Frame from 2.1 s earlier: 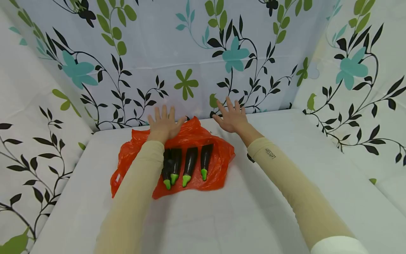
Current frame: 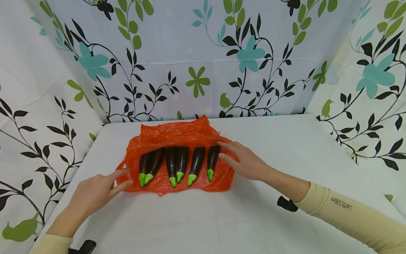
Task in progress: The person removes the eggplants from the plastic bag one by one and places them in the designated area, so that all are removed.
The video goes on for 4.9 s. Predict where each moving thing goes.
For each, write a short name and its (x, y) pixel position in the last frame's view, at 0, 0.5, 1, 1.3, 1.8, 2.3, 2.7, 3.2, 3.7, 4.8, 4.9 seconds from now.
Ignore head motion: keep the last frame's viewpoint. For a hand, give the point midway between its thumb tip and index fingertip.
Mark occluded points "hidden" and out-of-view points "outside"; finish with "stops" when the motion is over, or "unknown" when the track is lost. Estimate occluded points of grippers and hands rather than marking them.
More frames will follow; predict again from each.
dark purple eggplant with green stem: (213, 161) (213, 161) (212, 161) (213, 161) (212, 162) (213, 162) (213, 164) (214, 164) (229, 139) (242, 128) (242, 130)
right hand: (216, 150) (209, 155) (207, 157) (206, 157) (206, 158) (205, 158) (206, 161) (206, 164) (224, 138) (236, 126) (236, 129)

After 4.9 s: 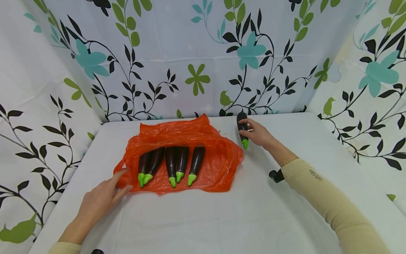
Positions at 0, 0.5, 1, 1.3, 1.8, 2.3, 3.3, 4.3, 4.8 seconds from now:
right hand: (236, 128) (236, 134) (235, 135) (236, 135) (239, 128) (234, 126) (207, 149) (191, 160) (189, 162)

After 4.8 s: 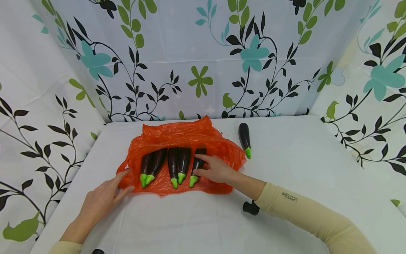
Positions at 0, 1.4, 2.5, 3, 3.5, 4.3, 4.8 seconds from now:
dark purple eggplant with green stem: (199, 165) (201, 166) (210, 173) (229, 139) (251, 124) (258, 133) (255, 136)
right hand: (191, 164) (193, 165) (202, 172) (223, 137) (244, 121) (251, 130) (249, 134)

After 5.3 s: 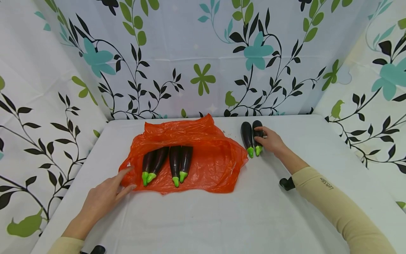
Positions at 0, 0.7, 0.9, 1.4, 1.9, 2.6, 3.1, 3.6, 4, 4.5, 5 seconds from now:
right hand: (252, 133) (253, 130) (255, 128) (248, 125) (232, 135) (215, 148) (200, 152) (191, 156) (185, 158) (182, 158) (177, 158)

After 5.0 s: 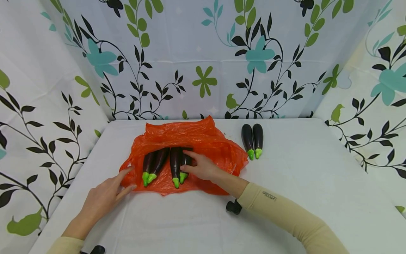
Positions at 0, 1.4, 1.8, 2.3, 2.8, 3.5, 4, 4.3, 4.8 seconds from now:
dark purple eggplant with green stem: (187, 163) (192, 165) (197, 169) (214, 157) (244, 134) (267, 129) (270, 136) stops
right hand: (178, 159) (185, 163) (190, 168) (209, 157) (239, 133) (261, 127) (264, 134) (263, 135) (262, 137)

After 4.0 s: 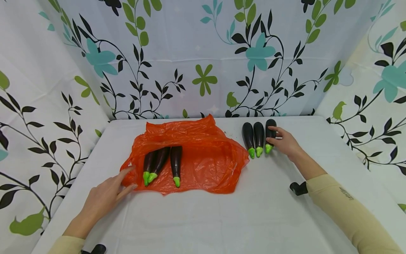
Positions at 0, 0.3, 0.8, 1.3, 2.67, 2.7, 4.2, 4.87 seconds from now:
right hand: (264, 132) (264, 134) (263, 135) (262, 135) (255, 127) (254, 127) (188, 162) (174, 166)

